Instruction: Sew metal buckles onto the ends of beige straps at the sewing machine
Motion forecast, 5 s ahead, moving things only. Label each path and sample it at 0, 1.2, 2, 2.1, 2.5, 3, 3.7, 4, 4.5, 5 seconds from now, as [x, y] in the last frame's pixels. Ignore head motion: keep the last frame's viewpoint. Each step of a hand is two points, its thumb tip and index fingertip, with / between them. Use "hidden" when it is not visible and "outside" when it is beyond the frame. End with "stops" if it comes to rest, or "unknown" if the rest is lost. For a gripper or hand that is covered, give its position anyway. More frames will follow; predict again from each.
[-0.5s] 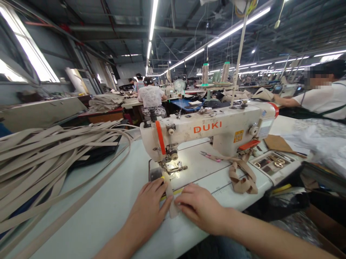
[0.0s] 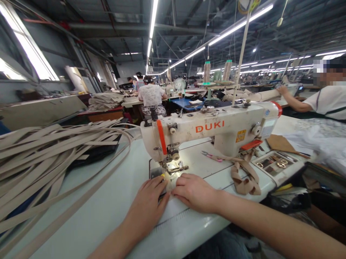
long beige strap: [168, 183] [166, 175] [166, 173] [166, 173] [166, 173] [166, 173] [165, 169] [160, 170] [125, 168] [125, 168]
left hand: [167, 192]/[168, 183] [164, 183]/[167, 176] [164, 178]/[166, 173] [163, 178]/[166, 173] [163, 177]/[166, 173] [164, 178]/[166, 173] [163, 159]/[166, 162] [157, 171]/[157, 172] [159, 177]/[162, 177] [158, 175]/[160, 178]
right hand: [175, 197]/[176, 197] [171, 179]/[170, 179] [171, 178]/[171, 179] [171, 178]/[171, 179] [171, 178]/[170, 178] [171, 178]/[171, 179] [171, 175]/[174, 178] [173, 174]/[174, 177] [170, 178]/[168, 177] [185, 168]/[183, 170]

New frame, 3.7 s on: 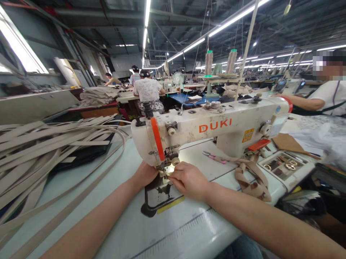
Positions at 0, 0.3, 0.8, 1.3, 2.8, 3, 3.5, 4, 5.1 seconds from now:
long beige strap: [163, 173] [157, 174] [116, 174] [115, 173] [113, 175] [113, 175] [113, 176] [114, 166] [106, 178]
pink thread snips: [215, 157] [215, 157] [215, 157] [215, 157] hidden hidden hidden [172, 188] [144, 186]
tangled tan fabric strip: [251, 179] [251, 179] [251, 179] [251, 179] [219, 179] [217, 178] [217, 178] [227, 190] [211, 192]
left hand: [161, 161]/[164, 163] [154, 175]/[154, 176] [156, 183]/[159, 181] [155, 180]/[157, 183] [152, 178]/[153, 182] [152, 178]/[154, 182] [152, 178]/[153, 183] [125, 178]/[131, 182] [121, 199]/[130, 192]
right hand: [170, 180]/[173, 183] [172, 179]/[174, 182] [169, 184]/[167, 182] [185, 172]/[184, 173] [168, 181]/[176, 180] [166, 183]/[175, 179] [164, 183]/[172, 182] [177, 189]/[185, 193] [142, 193]/[145, 194]

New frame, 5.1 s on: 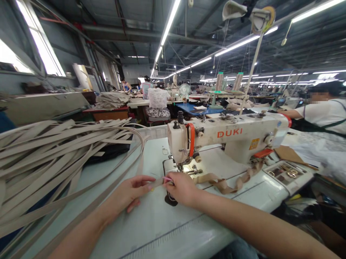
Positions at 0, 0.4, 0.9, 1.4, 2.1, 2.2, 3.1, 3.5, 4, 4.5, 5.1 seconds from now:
long beige strap: [138, 169] [128, 175] [130, 172] [129, 173] [129, 174] [129, 173] [134, 172] [137, 171] stops
pink thread snips: [168, 179] [163, 175] [171, 181] [168, 182] [165, 186] [164, 189] [232, 159] stops
left hand: [153, 186]/[154, 184] [160, 186]/[164, 188] [156, 179]/[155, 183] [158, 179]/[155, 184] [158, 178]/[153, 183] [157, 175]/[151, 184] [175, 179]/[181, 178] [175, 179]/[182, 178] [175, 178]/[182, 177] stops
right hand: [166, 185]/[167, 186] [162, 184]/[164, 186] [172, 182]/[178, 183] [168, 185]/[174, 183] [166, 186]/[173, 187] [166, 193]/[174, 193] [193, 180]/[191, 181] [187, 180]/[184, 179] stops

